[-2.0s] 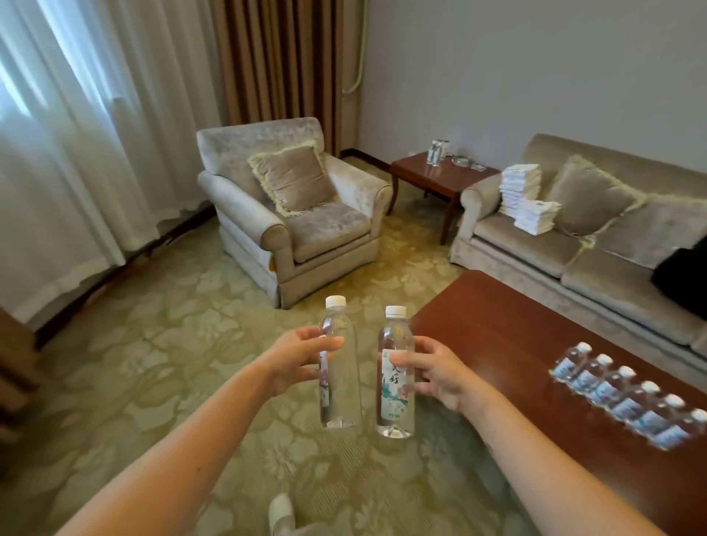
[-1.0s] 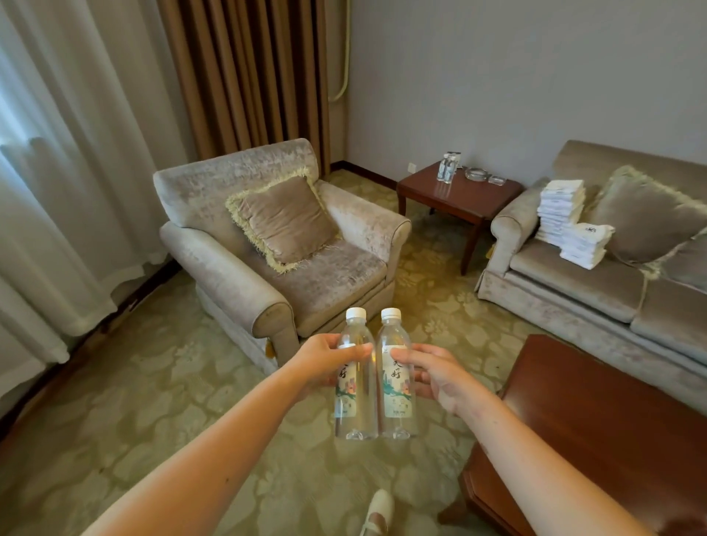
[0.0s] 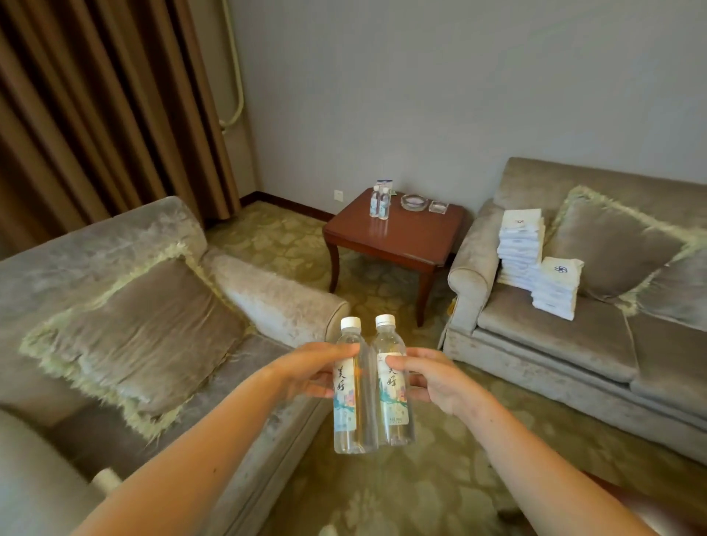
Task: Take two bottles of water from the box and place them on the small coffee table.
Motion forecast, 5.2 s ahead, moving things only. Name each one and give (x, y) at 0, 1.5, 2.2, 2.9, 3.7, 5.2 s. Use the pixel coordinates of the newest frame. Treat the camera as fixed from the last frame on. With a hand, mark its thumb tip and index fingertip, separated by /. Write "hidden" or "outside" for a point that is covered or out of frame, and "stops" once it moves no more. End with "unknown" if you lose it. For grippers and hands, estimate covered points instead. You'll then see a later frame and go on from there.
clear water bottle with white cap: (352, 388) (410, 178) (412, 179) (408, 202) (406, 204) (392, 200)
clear water bottle with white cap: (392, 382) (426, 178) (423, 179) (418, 205) (415, 205) (402, 202)
left hand: (360, 348)/(359, 359) (418, 165)/(410, 168) (416, 175)/(412, 173) (410, 204)/(409, 196) (407, 202)/(409, 196) (394, 196)/(396, 191)
right hand: (383, 363)/(384, 358) (427, 176)/(426, 173) (422, 180)/(426, 178) (417, 211)/(422, 202) (415, 206)/(417, 200) (400, 203)/(404, 196)

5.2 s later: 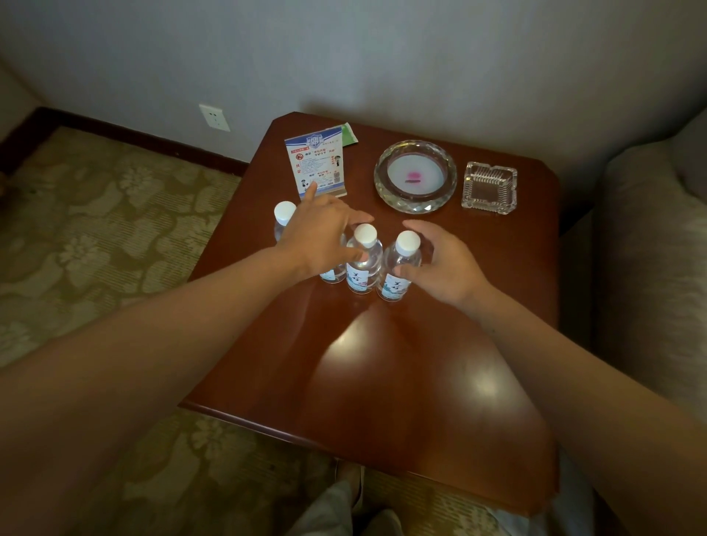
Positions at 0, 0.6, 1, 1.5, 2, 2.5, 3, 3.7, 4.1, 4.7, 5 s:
clear water bottle with white cap: (400, 267) (418, 271) (418, 271) (418, 271) hidden hidden hidden hidden hidden hidden hidden
left hand: (366, 251)/(371, 213) (405, 356)/(410, 241) (605, 524)/(610, 294) unknown
right hand: (393, 272)/(403, 225) (456, 353)/(513, 255) outside unknown

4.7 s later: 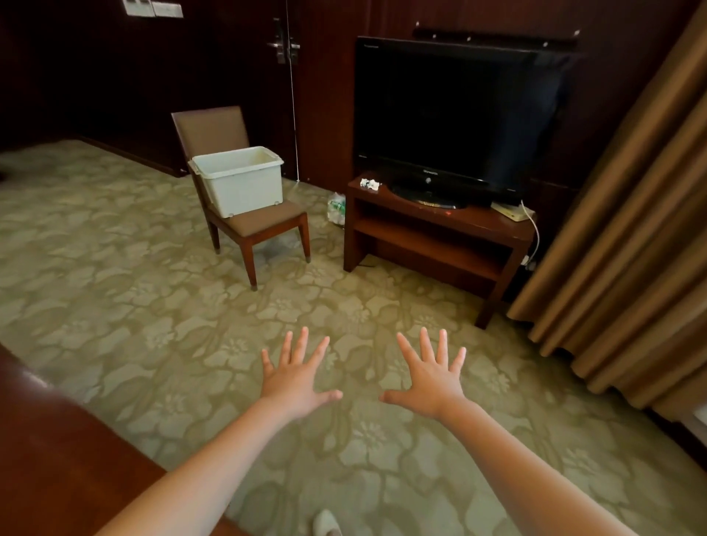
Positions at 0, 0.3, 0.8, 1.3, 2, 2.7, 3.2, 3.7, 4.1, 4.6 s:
clear water bottle with white cap: hidden hidden hidden hidden (217, 196) (217, 196) (217, 196) (217, 195) (226, 193) (240, 196)
clear water bottle with white cap: hidden hidden hidden hidden (227, 194) (227, 194) (227, 194) (227, 194) (245, 186) (247, 188)
left hand: (343, 393)/(326, 335) (327, 297)/(311, 258) (295, 222)/(279, 198) (275, 182)/(257, 165) (241, 152)/(227, 141) (233, 170)/(221, 167) (231, 194)/(225, 194) (230, 196)/(222, 194) (234, 194)/(229, 192) (241, 193)/(238, 199)
right hand: (379, 393)/(401, 329) (356, 303)/(373, 259) (310, 222)/(317, 195) (291, 180)/(291, 158) (253, 149)/(255, 136) (241, 165)/(240, 163) (247, 190)/(241, 191) (247, 193)/(247, 196) stops

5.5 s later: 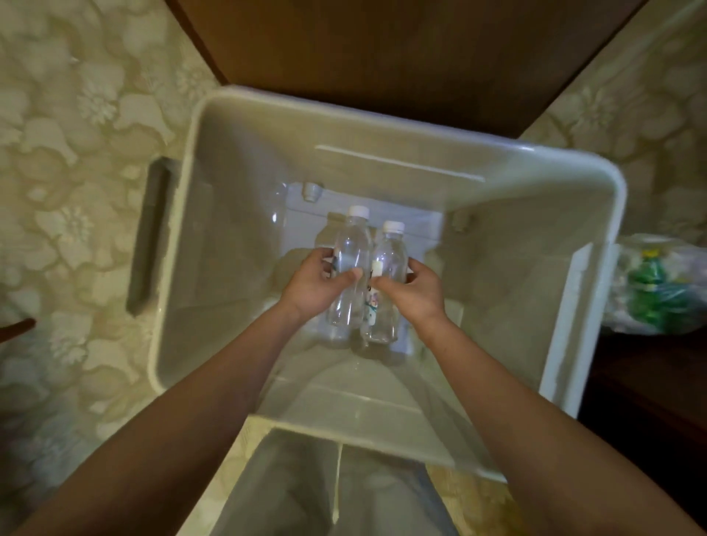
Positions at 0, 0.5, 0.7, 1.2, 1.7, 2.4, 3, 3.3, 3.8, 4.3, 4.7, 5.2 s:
clear water bottle with white cap: (350, 269) (277, 297) (187, 327) outside outside outside outside outside outside outside outside outside
clear water bottle with white cap: (386, 284) (337, 329) (273, 337) outside outside outside outside outside outside outside outside outside
left hand: (361, 271)/(339, 258) (292, 307)/(290, 292) (180, 343)/(205, 308) outside outside outside outside outside outside outside outside outside
right hand: (372, 281)/(382, 267) (317, 324)/(352, 270) (264, 319)/(295, 273) outside outside outside outside outside outside outside outside outside

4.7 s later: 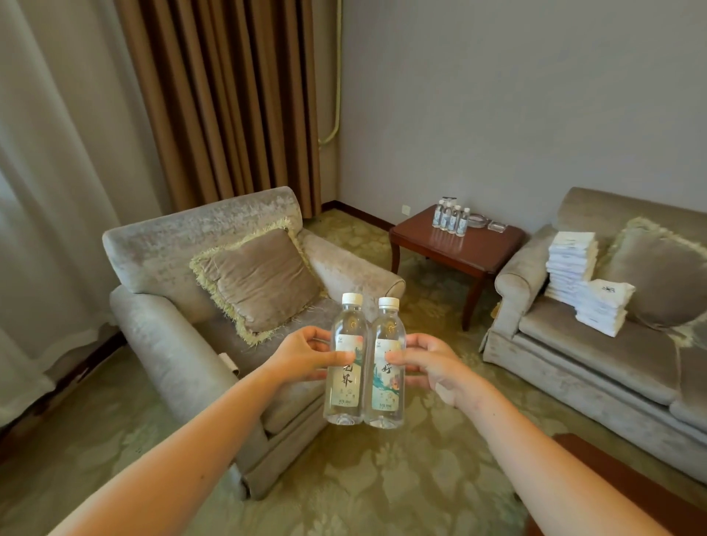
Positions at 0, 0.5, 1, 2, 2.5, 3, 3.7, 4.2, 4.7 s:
clear water bottle with white cap: (348, 360) (386, 274) (423, 217) (482, 191) (493, 193) (491, 216) (486, 229) (488, 222) (480, 220)
clear water bottle with white cap: (386, 364) (412, 278) (442, 223) (496, 195) (504, 196) (501, 219) (496, 233) (496, 226) (488, 223)
left hand: (352, 357)/(335, 342) (391, 269)/(379, 265) (427, 213)/(421, 211) (485, 188)/(480, 186) (493, 193)/(490, 191) (490, 219)/(489, 213) (485, 234)/(485, 225) (490, 221)/(494, 218) (480, 218)/(484, 216)
right hand: (385, 359)/(391, 347) (411, 273)/(415, 270) (442, 218)/(447, 219) (496, 191)/(500, 192) (504, 195)/(509, 195) (500, 220)/(505, 219) (493, 237)/(500, 230) (497, 225)/(498, 222) (489, 222)/(490, 221)

